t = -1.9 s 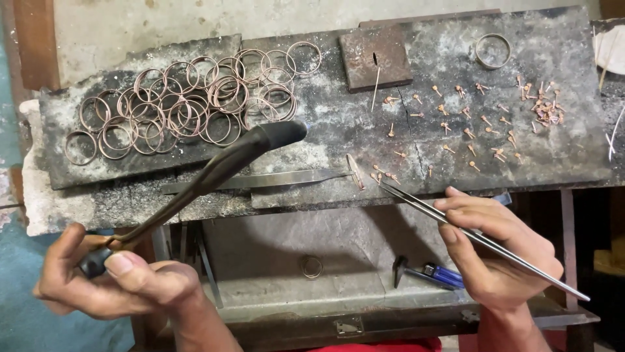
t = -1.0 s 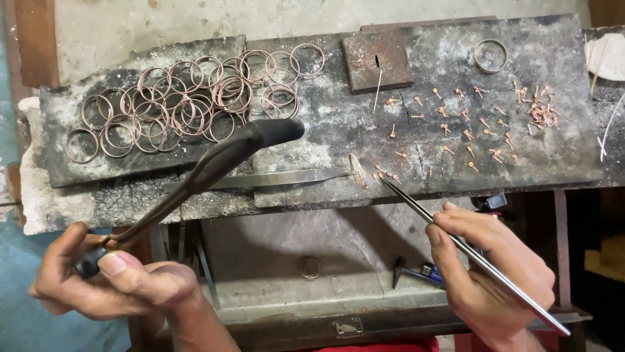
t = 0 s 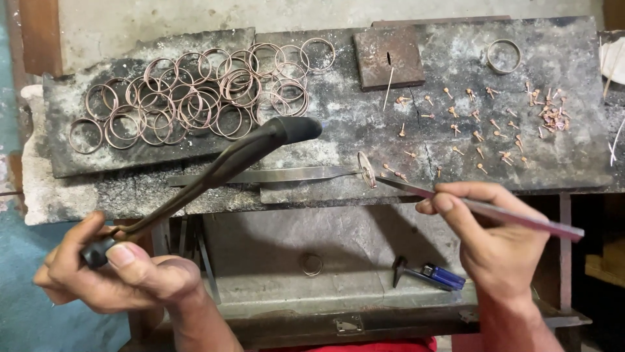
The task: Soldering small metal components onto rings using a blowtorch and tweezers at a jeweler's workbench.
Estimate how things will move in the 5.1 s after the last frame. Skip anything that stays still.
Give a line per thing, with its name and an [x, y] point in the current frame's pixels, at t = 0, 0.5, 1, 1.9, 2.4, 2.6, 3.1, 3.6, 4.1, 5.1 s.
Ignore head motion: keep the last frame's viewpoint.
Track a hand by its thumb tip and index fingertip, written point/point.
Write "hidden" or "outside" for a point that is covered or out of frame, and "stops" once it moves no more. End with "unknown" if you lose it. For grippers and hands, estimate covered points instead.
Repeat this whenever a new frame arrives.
brass blowtorch with black nozzle: [198, 188] [223, 213] [228, 206] [165, 143] [173, 148] [210, 73] [366, 76] [367, 94] [297, 97] [213, 185]
long steel tweezers: [480, 206] [459, 229] [480, 225] [500, 225] [506, 227] [469, 234] [455, 211] [455, 214] [488, 226] [445, 246]
left hand: [117, 251]/[94, 216] [126, 257]/[94, 228] [111, 244]/[95, 208] [75, 231]/[39, 206] [91, 239]/[50, 221] [164, 171]/[125, 156] [295, 183]/[284, 156] [301, 184]/[287, 160] [267, 197]/[220, 194] [87, 252]/[75, 205]
right hand: [438, 198]/[444, 188] [436, 217]/[443, 208] [454, 213]/[457, 198] [467, 212]/[479, 202] [477, 210]/[479, 200] [440, 217]/[440, 201] [428, 199]/[427, 193] [435, 205]/[429, 194] [465, 210]/[472, 201] [416, 214]/[423, 210]

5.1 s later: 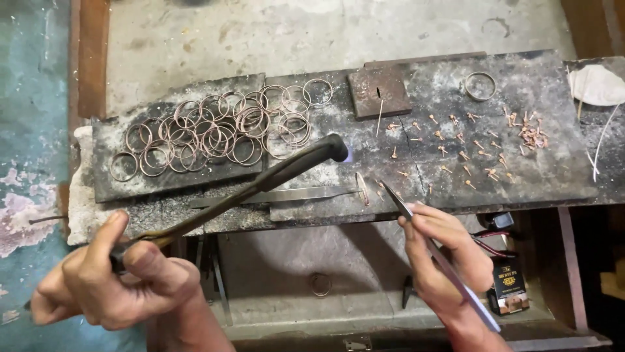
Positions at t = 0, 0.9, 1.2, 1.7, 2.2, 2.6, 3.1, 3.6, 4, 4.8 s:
brass blowtorch with black nozzle: [229, 202] [250, 234] [255, 234] [253, 233] [252, 233] [251, 235] [252, 236] [256, 238] [256, 240] [255, 246]
long steel tweezers: [439, 256] [459, 240] [458, 234] [454, 234] [455, 233] stops
left hand: [130, 254]/[119, 220] [153, 277]/[118, 230] [150, 277]/[116, 227] [149, 280]/[109, 230] [150, 275]/[114, 226] [149, 277]/[116, 228] [150, 277]/[117, 229] [154, 280]/[119, 230] [153, 280]/[119, 230] [154, 283]/[134, 237]
right hand: [411, 227]/[417, 223] [433, 230]/[442, 221] [434, 228]/[443, 217] [428, 227]/[437, 218] stops

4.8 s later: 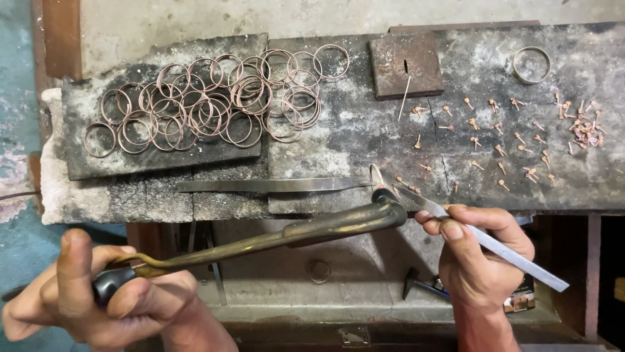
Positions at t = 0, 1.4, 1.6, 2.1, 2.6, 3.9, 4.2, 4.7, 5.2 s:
brass blowtorch with black nozzle: [249, 246] [253, 247] [253, 247] [240, 236] [241, 244] [243, 233] [235, 227] [247, 229] [242, 250]
long steel tweezers: [480, 237] [480, 238] [480, 237] [481, 237] [481, 237] [479, 240] [478, 238] [436, 293] [431, 297]
left hand: [125, 294]/[102, 235] [137, 305]/[143, 271] [137, 304]/[143, 259] [108, 300]/[52, 242] [115, 295]/[66, 238] [114, 284]/[76, 222] [110, 287]/[69, 224] [142, 291]/[112, 236] [129, 322]/[94, 260]
right hand: [450, 228]/[460, 216] [451, 230]/[461, 216] [450, 230]/[460, 218] [451, 229]/[461, 217] [451, 228]/[460, 214] [448, 232]/[457, 217] [449, 228]/[459, 216] [410, 266]/[423, 257] [404, 263]/[418, 257]

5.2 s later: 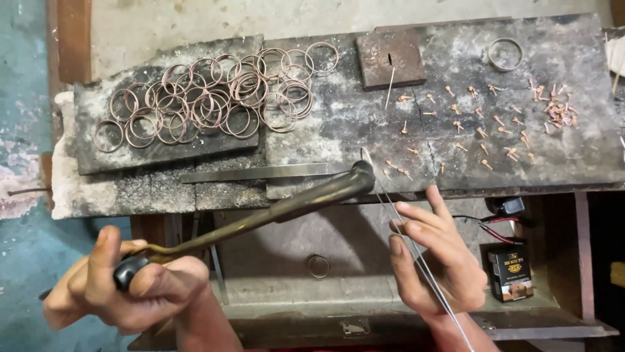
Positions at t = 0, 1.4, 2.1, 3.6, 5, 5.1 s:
brass blowtorch with black nozzle: [244, 225] [222, 203] [171, 161] [159, 147] [170, 141] [180, 131]
long steel tweezers: [425, 269] [417, 262] [457, 210] [464, 9] [459, 181] [456, 174]
thin copper ring: [367, 158] [367, 158] [368, 169] outside stops
thin copper ring: [321, 58] [321, 58] [321, 58] [321, 58] [350, 137] [351, 137]
left hand: [141, 283]/[107, 232] [115, 271]/[87, 224] [103, 239]/[73, 210] [96, 229]/[76, 211] [102, 221]/[81, 206] [121, 220]/[94, 207]
right hand: [399, 240]/[410, 231] [397, 242]/[406, 232] [421, 194]/[419, 186] [406, 29]/[413, 12] [408, 188]/[409, 165] [408, 182]/[409, 159]

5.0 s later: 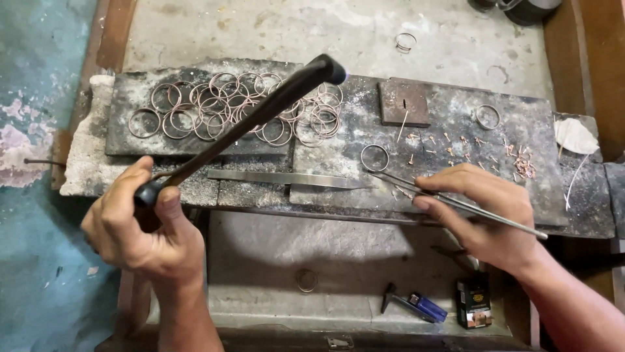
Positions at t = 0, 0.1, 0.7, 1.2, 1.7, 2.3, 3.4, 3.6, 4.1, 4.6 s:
brass blowtorch with black nozzle: [234, 134] [245, 127] [375, 119] [373, 103] [374, 110] [253, 100] [288, 201] stops
long steel tweezers: [459, 204] [457, 199] [444, 225] [441, 225] [449, 226] [492, 158] [462, 223] [459, 225] stops
steel cross-locking tweezers: [290, 179] [290, 179] [311, 183] [312, 182] [314, 182] [300, 179] stops
thin copper ring: [374, 158] [374, 159] [387, 185] stops
left hand: [168, 193]/[140, 178] [182, 195]/[150, 181] [311, 173]/[301, 174] [316, 166]/[305, 162] [315, 169]/[305, 164] [218, 194]/[185, 175] [209, 226]/[184, 185] [207, 225]/[183, 181] [200, 223]/[182, 179] [200, 222]/[183, 178]
right hand: [416, 206]/[420, 188] [416, 201]/[419, 183] [443, 221]/[437, 214] [439, 218]/[431, 212] [446, 220]/[436, 212] [462, 147]/[462, 144] [450, 224]/[458, 212] [446, 223]/[454, 216] [449, 228]/[461, 218] [448, 230]/[456, 219]

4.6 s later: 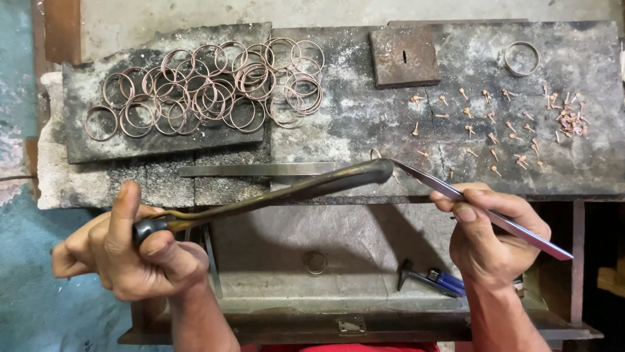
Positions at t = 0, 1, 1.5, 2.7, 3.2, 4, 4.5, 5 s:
brass blowtorch with black nozzle: [259, 201] [258, 200] [234, 173] [206, 170] [222, 174] [228, 179] [239, 187] [258, 194]
long steel tweezers: [480, 208] [481, 210] [529, 171] [519, 249] [501, 214] [458, 233] [478, 229] [496, 206]
small copper pin: hidden hidden hidden [411, 179] [387, 172] [377, 171] hidden hidden
left hand: [146, 243]/[134, 188] [146, 245]/[132, 187] [139, 233]/[108, 185] [109, 236]/[87, 192] [116, 238]/[97, 187] [119, 237]/[103, 189] [126, 239]/[112, 185] [155, 236]/[133, 192]
right hand: [462, 212]/[473, 198] [457, 210]/[468, 198] [480, 150]/[486, 141] [480, 232]/[491, 226] [456, 209]/[463, 200] [451, 225]/[449, 214] [467, 224]/[473, 210] [476, 204]/[482, 191]

